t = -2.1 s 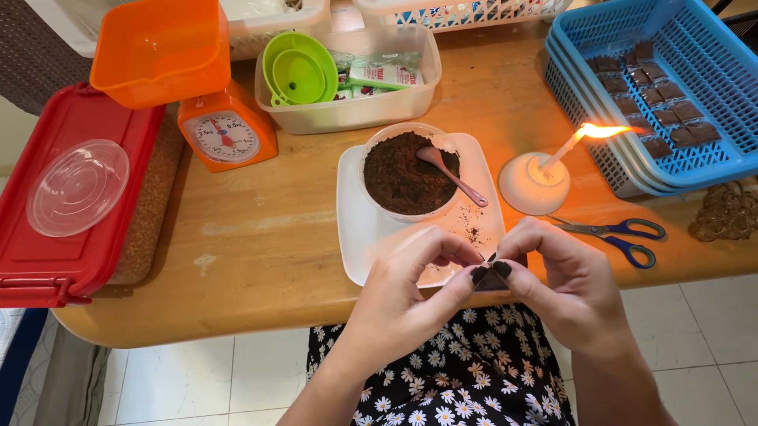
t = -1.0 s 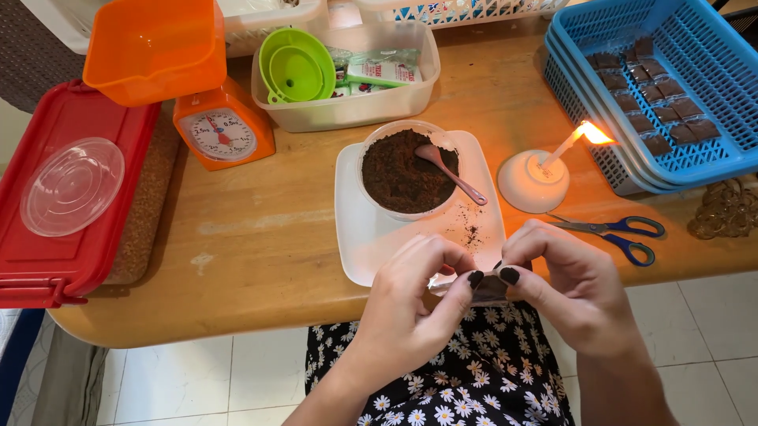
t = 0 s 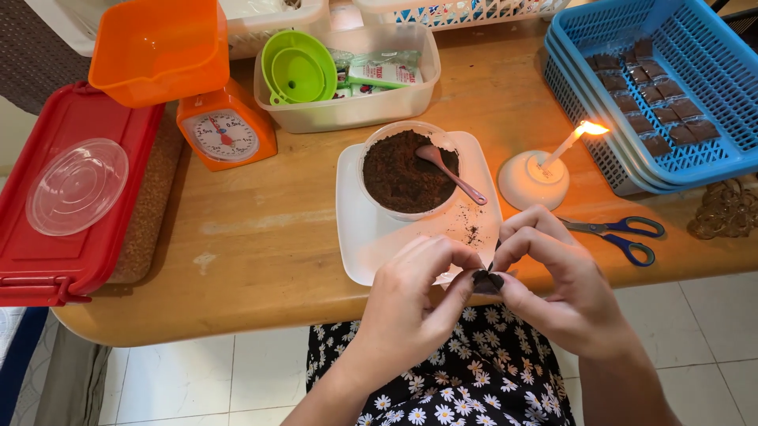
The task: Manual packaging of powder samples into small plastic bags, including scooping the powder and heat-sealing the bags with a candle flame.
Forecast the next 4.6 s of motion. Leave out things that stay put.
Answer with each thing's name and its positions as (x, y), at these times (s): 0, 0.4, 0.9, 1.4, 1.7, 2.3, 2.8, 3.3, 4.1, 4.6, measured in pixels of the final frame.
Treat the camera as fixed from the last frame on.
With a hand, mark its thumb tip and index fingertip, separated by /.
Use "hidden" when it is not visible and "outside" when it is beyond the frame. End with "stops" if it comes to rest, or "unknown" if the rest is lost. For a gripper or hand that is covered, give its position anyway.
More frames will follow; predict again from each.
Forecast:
small clear plastic bag with powder: (486, 282) (487, 282) (487, 285) (487, 284) (484, 281) (493, 254) (541, 231) (570, 182) (556, 181) (555, 162)
left hand: (469, 274)/(474, 272) (466, 273)/(471, 272) (464, 274)/(469, 274) (462, 274)/(470, 276) (461, 266)/(464, 267) (471, 236)/(471, 242) (516, 196)/(518, 169) (560, 174)/(558, 170) (555, 174)/(542, 160) (543, 162)/(540, 158)
right hand: (498, 278)/(500, 277) (505, 277)/(506, 278) (518, 273)/(517, 278) (519, 271)/(522, 280) (549, 279)/(511, 249) (515, 264)/(509, 249) (560, 231)/(558, 220) (583, 199)/(580, 192) (577, 187)/(574, 185) (569, 174)/(562, 175)

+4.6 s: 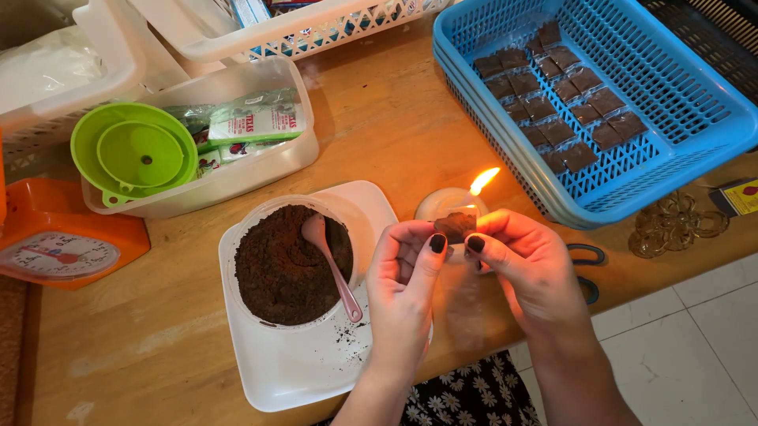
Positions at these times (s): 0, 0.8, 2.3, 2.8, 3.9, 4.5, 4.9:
small clear plastic bag with powder: (456, 232) (455, 223) (493, 269) (456, 372) outside outside outside
left hand: (437, 243)/(435, 233) (435, 230)/(433, 223) (471, 281)/(468, 268) (431, 391)/(431, 367) outside outside outside
right hand: (476, 240)/(471, 238) (473, 231)/(471, 230) (512, 290)/(514, 268) (482, 371)/(472, 349) outside/(459, 387) outside outside

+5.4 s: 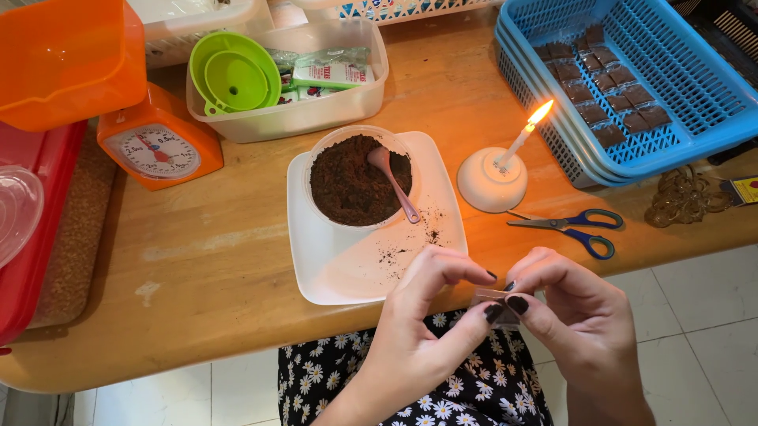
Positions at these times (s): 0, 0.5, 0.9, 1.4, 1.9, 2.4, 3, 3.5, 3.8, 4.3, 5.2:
small clear plastic bag with powder: (499, 308) (500, 307) (496, 307) (495, 305) (492, 303) (490, 302) (493, 304) (489, 303) (496, 306) (497, 306) (511, 251)
left hand: (496, 305)/(486, 283) (492, 298)/(489, 301) (486, 300)/(480, 300) (477, 300)/(476, 303) (471, 293)/(469, 299) (482, 294)/(476, 297) (477, 302)/(475, 302) (486, 309)/(487, 273) (485, 304)/(483, 302) (482, 299)/(478, 299) (495, 252)/(501, 240)
right hand: (519, 298)/(514, 299) (514, 307)/(510, 289) (510, 302)/(509, 303) (513, 299)/(510, 304) (548, 292)/(539, 291) (504, 293)/(505, 300) (510, 300)/(511, 305) (517, 300)/(513, 303) (512, 304)/(508, 307) (515, 302)/(515, 307) (532, 239)/(531, 242)

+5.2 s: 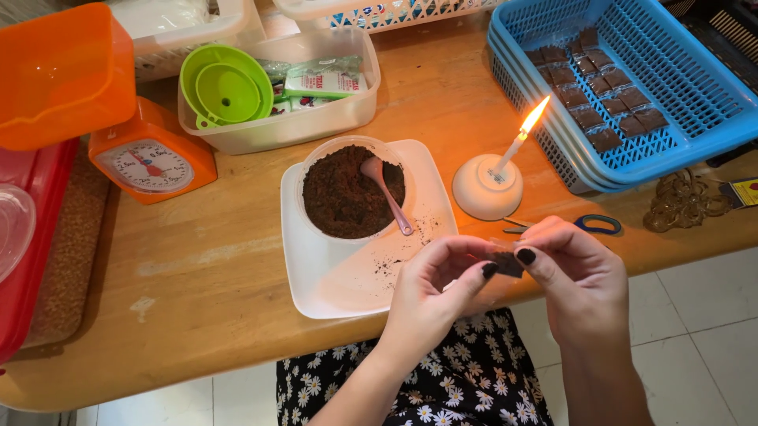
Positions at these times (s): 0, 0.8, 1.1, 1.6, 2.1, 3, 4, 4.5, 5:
small clear plastic bag with powder: (503, 264) (519, 191) (514, 180) (501, 167) (508, 164) (548, 185) (477, 303) (444, 335) (406, 360)
left hand: (486, 266)/(493, 253) (504, 189)/(504, 183) (504, 179)/(502, 172) (487, 165)/(487, 161) (496, 160)/(495, 158) (531, 184)/(534, 179) (453, 322)/(464, 275) (426, 380)/(426, 345) (345, 323)/(384, 274)
right hand: (525, 251)/(524, 255) (534, 200)/(530, 191) (530, 183)/(526, 185) (516, 168)/(512, 175) (521, 164)/(516, 171) (570, 196)/(568, 194) (510, 297)/(499, 286) (478, 327)/(469, 324) (436, 366)/(435, 378)

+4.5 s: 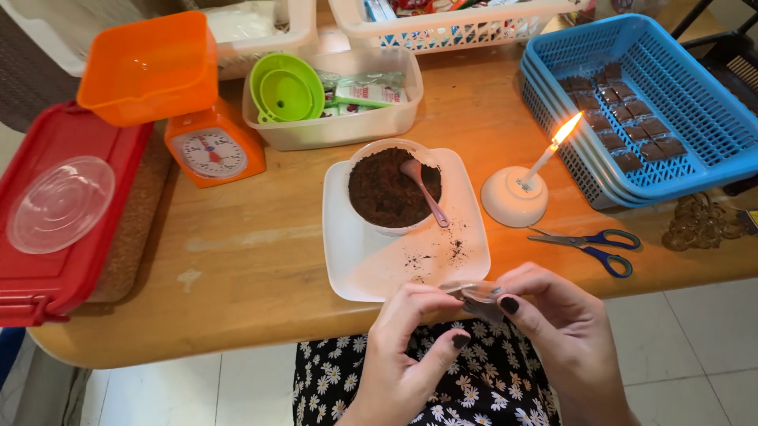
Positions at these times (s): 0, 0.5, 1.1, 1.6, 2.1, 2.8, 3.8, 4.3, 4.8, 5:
small clear plastic bag with powder: (477, 303) (439, 329) (399, 307) (357, 241) (365, 217) (382, 229) stops
pink plastic spoon: (424, 191) (424, 191) (424, 191) (424, 191) (431, 183) (432, 188) (451, 185) stops
left hand: (463, 331)/(462, 308) (392, 284)/(424, 253) (345, 247)/(361, 219) (349, 222)/(368, 208) (375, 219)/(384, 207) (378, 238)/(398, 227) (379, 240)/(388, 233) (377, 242)/(389, 238) stops
right hand: (507, 301)/(498, 300) (464, 341)/(461, 352) (439, 325)/(431, 325) (444, 270)/(441, 259) (449, 197)/(434, 187) (458, 194)/(448, 185) (499, 187)/(484, 184) stops

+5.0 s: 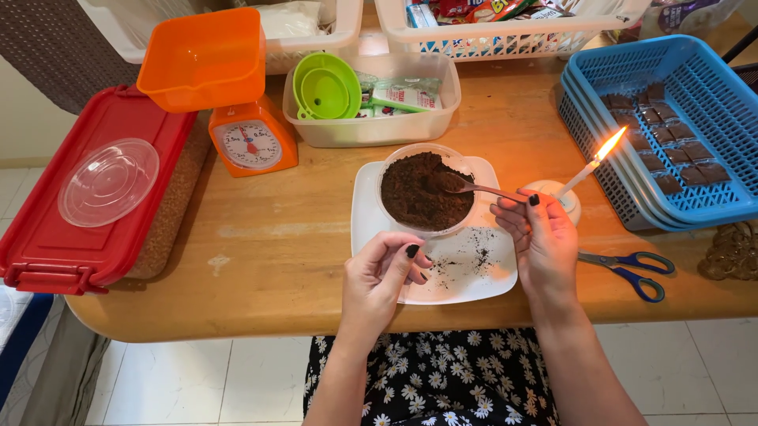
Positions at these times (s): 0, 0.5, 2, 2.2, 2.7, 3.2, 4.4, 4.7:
small clear plastic bag with powder: (411, 235) (414, 237) (426, 234) (427, 230) (424, 217) stops
pink plastic spoon: (483, 188) (482, 189) (501, 206) (501, 199) (493, 185) (486, 185) stops
left hand: (412, 247)/(424, 245) (415, 248)/(427, 245) (424, 244)/(437, 247) (420, 241)/(440, 244) (415, 224)/(433, 228) (416, 223)/(433, 227) (415, 224)/(432, 226) (413, 218)/(429, 222)
right hand: (534, 197)/(521, 192) (530, 199)/(517, 194) (580, 192)/(554, 191) (579, 189)/(554, 187) (568, 178)/(546, 175) (562, 178)/(539, 177) (548, 174)/(529, 178) (548, 169)/(529, 174)

